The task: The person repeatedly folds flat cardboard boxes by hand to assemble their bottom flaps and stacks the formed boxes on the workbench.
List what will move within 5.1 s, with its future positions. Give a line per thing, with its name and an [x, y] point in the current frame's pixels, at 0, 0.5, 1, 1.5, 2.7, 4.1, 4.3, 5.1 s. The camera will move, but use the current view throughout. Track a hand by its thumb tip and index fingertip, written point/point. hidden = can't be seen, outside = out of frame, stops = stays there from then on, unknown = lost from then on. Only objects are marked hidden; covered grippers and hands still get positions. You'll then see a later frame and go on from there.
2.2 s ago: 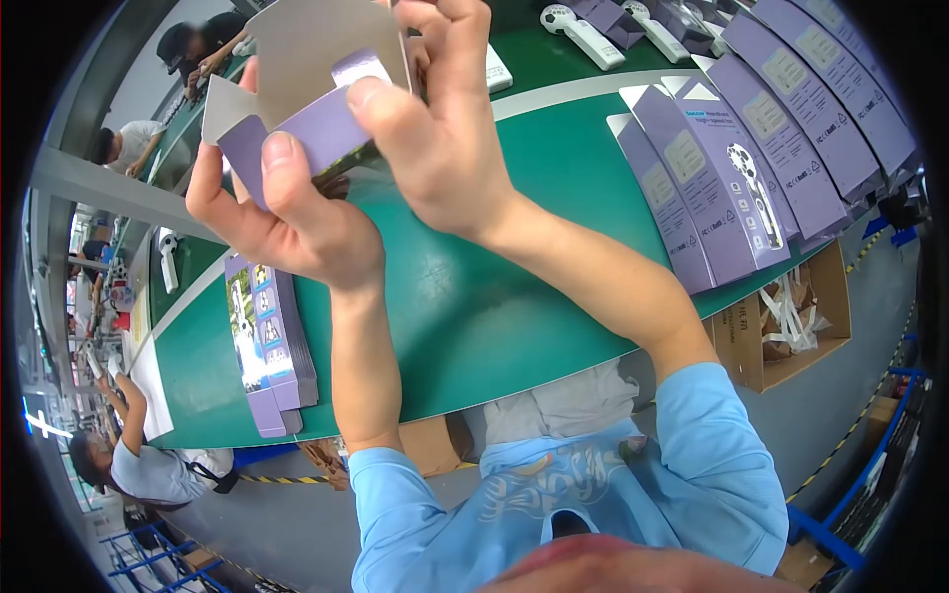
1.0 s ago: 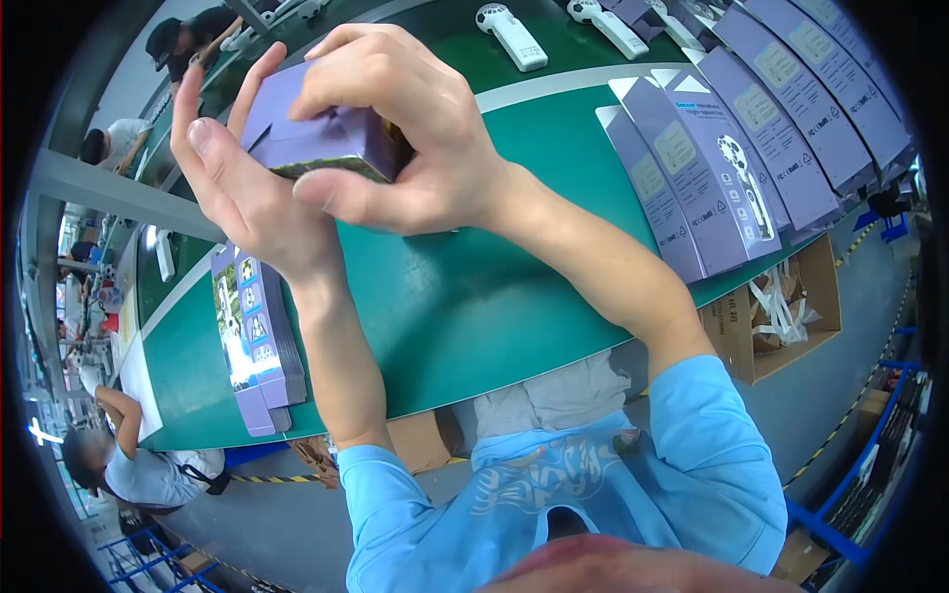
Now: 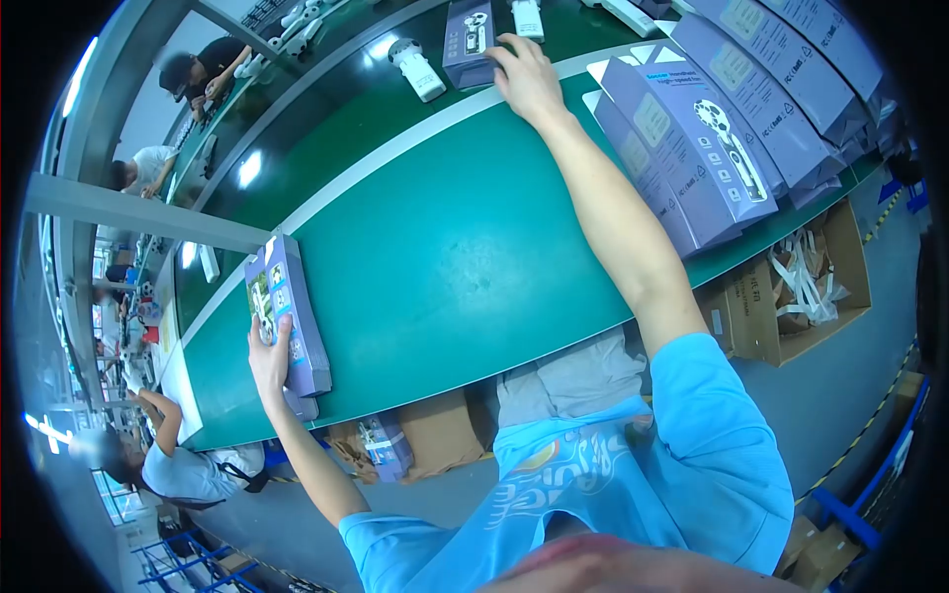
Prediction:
purple cardboard box: [470, 42] [519, 25] stops
purple cardboard box: [282, 314] [278, 308] [188, 197] [306, 130] [321, 150] [480, 57] stops
left hand: [287, 318]/[256, 318] [291, 312]/[247, 303] [265, 214]/[210, 216] [230, 156]/[231, 116] [209, 179]/[234, 121] [567, 479]/[564, 484] [555, 437]/[551, 435] [516, 275]/[499, 258]
right hand: [491, 74]/[489, 42] [506, 60]/[507, 48] [342, 116]/[341, 54] [291, 144]/[315, 37] [322, 177]/[292, 157] [473, 144]/[472, 124] stops

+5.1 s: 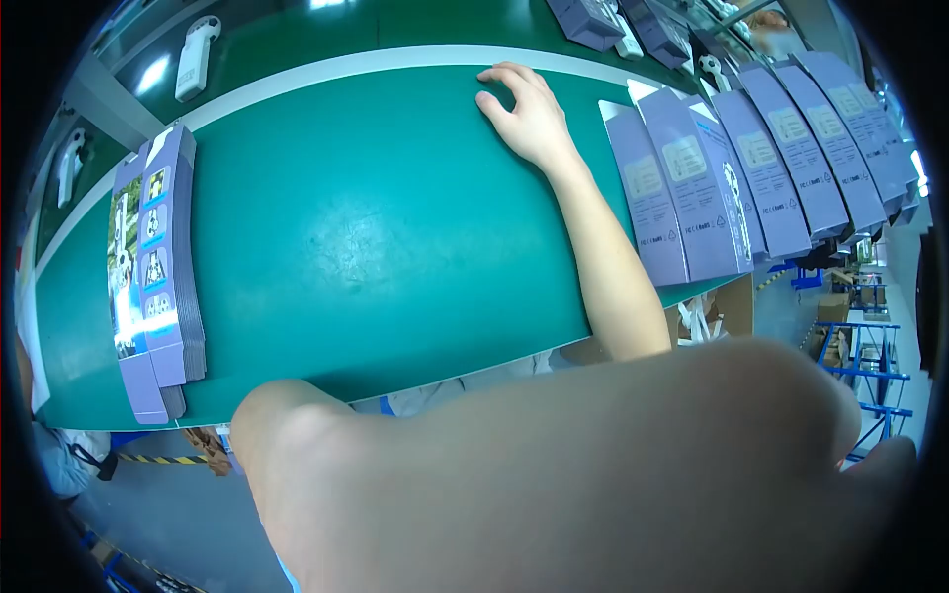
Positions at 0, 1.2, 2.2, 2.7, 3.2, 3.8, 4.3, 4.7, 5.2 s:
purple cardboard box: [148, 267] [148, 267] [132, 265] [123, 255] hidden hidden hidden hidden hidden
left hand: [697, 283]/[719, 263] [433, 339]/[454, 295] [163, 304]/[104, 275] [149, 295]/[83, 259] [460, 39]/outside unknown
right hand: [479, 97]/[484, 76] [502, 67]/[502, 57] unknown

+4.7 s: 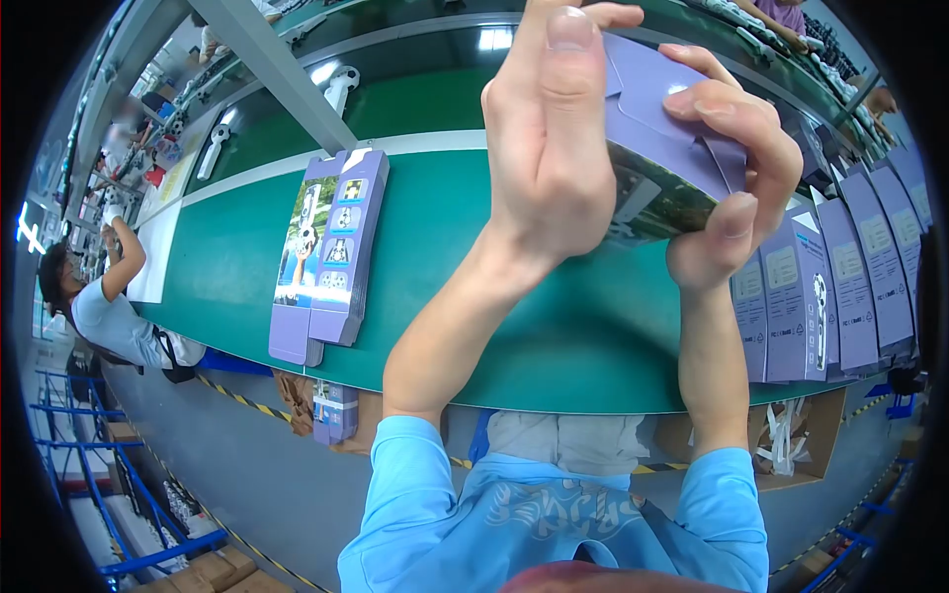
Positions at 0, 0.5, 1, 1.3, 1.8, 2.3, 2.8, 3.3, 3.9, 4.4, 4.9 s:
purple cardboard box: [664, 141] [639, 100] [641, 93] [781, 134] stops
purple cardboard box: [323, 252] [323, 252] [336, 231] [333, 228] [271, 96] [806, 187] [724, 146] [710, 115] [735, 142] [673, 39] [595, 80]
purple cardboard box: hidden hidden hidden hidden [372, 251] [372, 251] [372, 251] [372, 251] [372, 251] [372, 251] [339, 226]
left hand: [597, 3]/outside [582, 31]/outside [346, 247]/[298, 217] [349, 247]/[299, 215] [301, 140]/[241, 112] [625, 41]/outside [616, 72]/outside [595, 55]/[600, 21] [585, 23]/outside [382, 154]/[359, 130] [362, 222]/[312, 188]
right hand: [749, 220]/[703, 98] [601, 150]/[657, 26] [568, 130]/[579, 93] [586, 135]/[594, 107] [565, 121]/[576, 84] [802, 164]/[788, 29] [723, 115]/[759, 41] [635, 152]/[678, 80] [640, 162]/[677, 69] [668, 59]/[698, 16] [589, 128]/[602, 98]

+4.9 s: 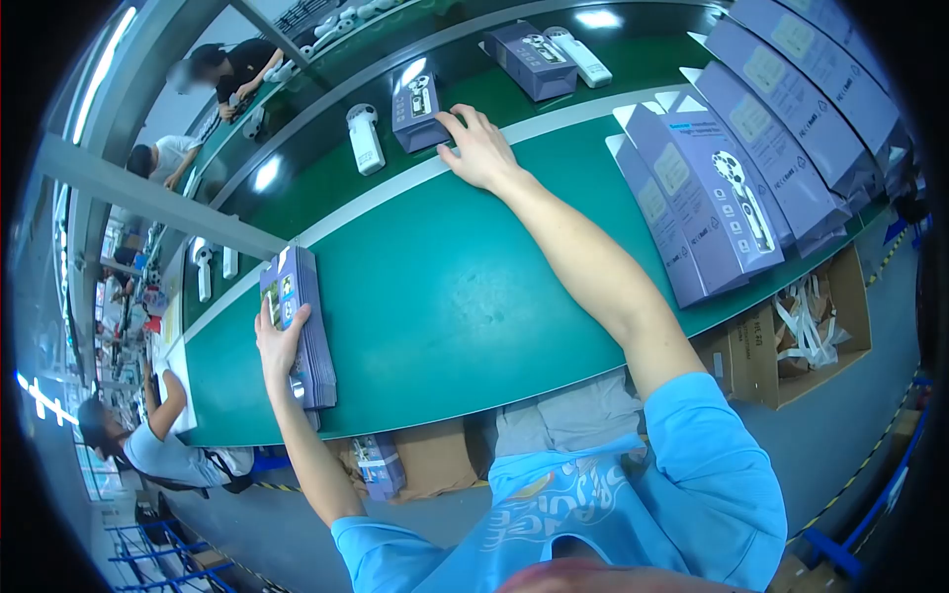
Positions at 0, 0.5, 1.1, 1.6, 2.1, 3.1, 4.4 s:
purple cardboard box: [418, 107] [524, 55] stops
purple cardboard box: [288, 319] [249, 156] [295, 150] [317, 173] [323, 169] [274, 114] hidden
purple cardboard box: hidden [281, 339] [281, 339] [281, 339] [281, 339] [294, 325] [374, 135]
left hand: [306, 308]/[265, 296] [311, 179]/[249, 166] [266, 183]/[216, 157] [292, 202]/[258, 168] [242, 179]/[262, 125] [283, 289]/[258, 282] [330, 128]/[269, 103]
right hand: [440, 147]/[440, 114] [298, 206]/[284, 98] [319, 164]/[352, 58] [339, 159]/[328, 144] [349, 176]/[334, 140] [300, 169]/[276, 108] [367, 145]/[382, 40]

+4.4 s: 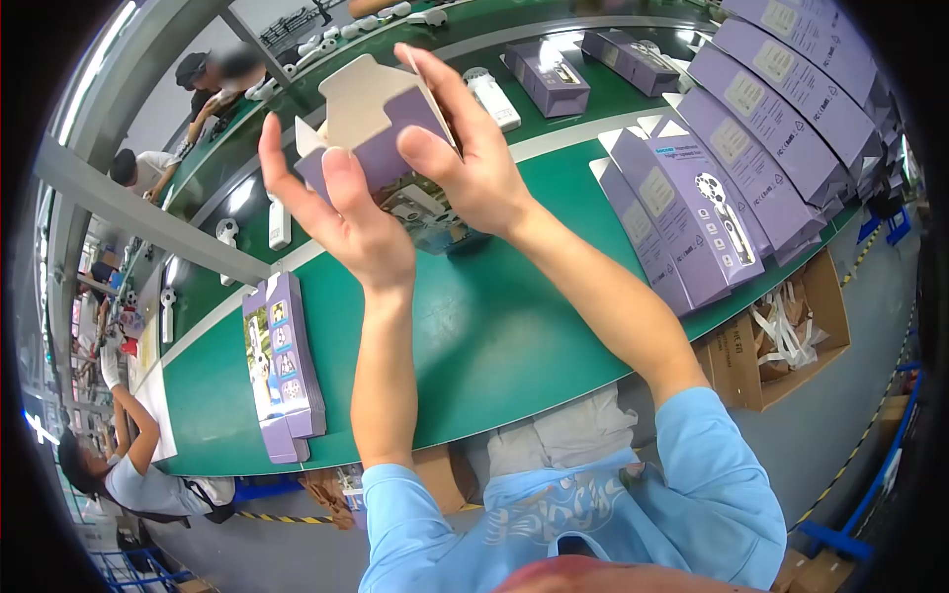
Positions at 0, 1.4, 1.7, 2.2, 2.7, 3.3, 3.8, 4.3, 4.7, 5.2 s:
purple cardboard box: [393, 156] [373, 180] [377, 180] [384, 195] [382, 195] [307, 170] [341, 166] stops
purple cardboard box: [277, 363] [277, 363] [277, 363] [277, 363] [277, 363] [277, 363] [278, 359] [254, 326] [312, 190] [406, 184]
left hand: [347, 145]/[278, 115] [328, 195]/[338, 169] [308, 179]/[301, 129] [302, 174]/[301, 127] [285, 184]/[277, 128] [452, 240]/[455, 203] [303, 356]/[262, 345] [277, 345]/[224, 328] [347, 240]/[322, 219] [335, 166]/[275, 113]
right hand: [385, 166]/[399, 60] [409, 178]/[402, 136] [394, 167]/[386, 131] [395, 219]/[373, 167] [371, 237]/[351, 152] [333, 247]/[318, 204] [436, 272]/[430, 258] [450, 282]/[442, 265] [436, 263]/[428, 204] [456, 155]/[454, 71]

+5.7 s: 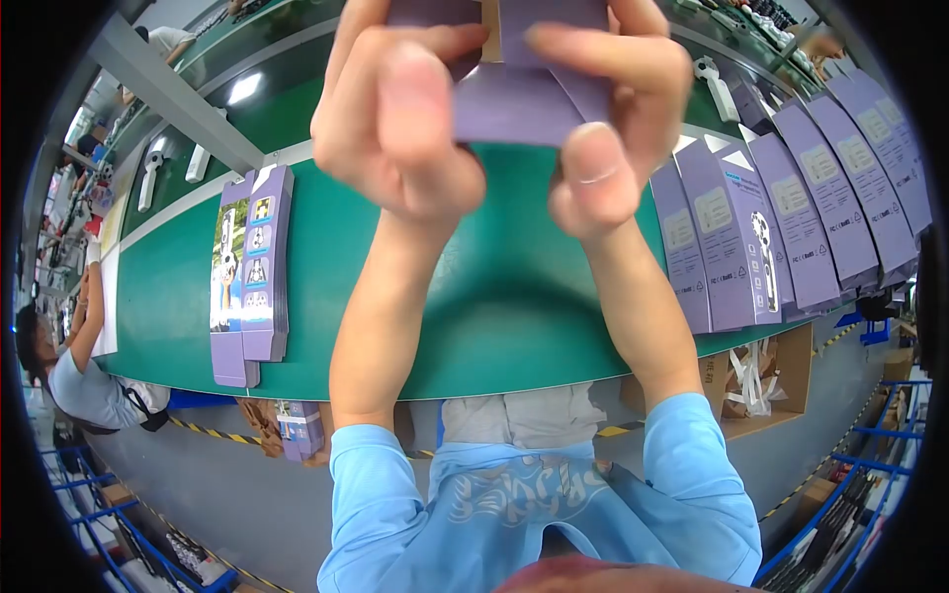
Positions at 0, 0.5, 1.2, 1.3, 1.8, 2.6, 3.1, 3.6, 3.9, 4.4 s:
purple cardboard box: [519, 71] [552, 94] [339, 76] [296, 38] [334, 81] stops
purple cardboard box: [248, 271] [248, 271] [248, 271] [248, 271] [248, 271] [250, 258] [207, 207] [586, 69] [557, 63] [564, 106]
left hand: [433, 66]/outside outside outside [516, 38]/outside [375, 240]/[351, 200] [273, 260]/[216, 238] [241, 234]/[176, 209] [515, 118]/outside [492, 52]/outside [455, 82]/outside
right hand: [570, 69]/outside [605, 163]/[587, 70] [406, 96]/outside [313, 95]/[320, 5] [383, 205]/[378, 177] [410, 217]/[403, 198] [408, 210]/[402, 190] [598, 76]/outside [624, 63]/outside [691, 156]/[715, 57]

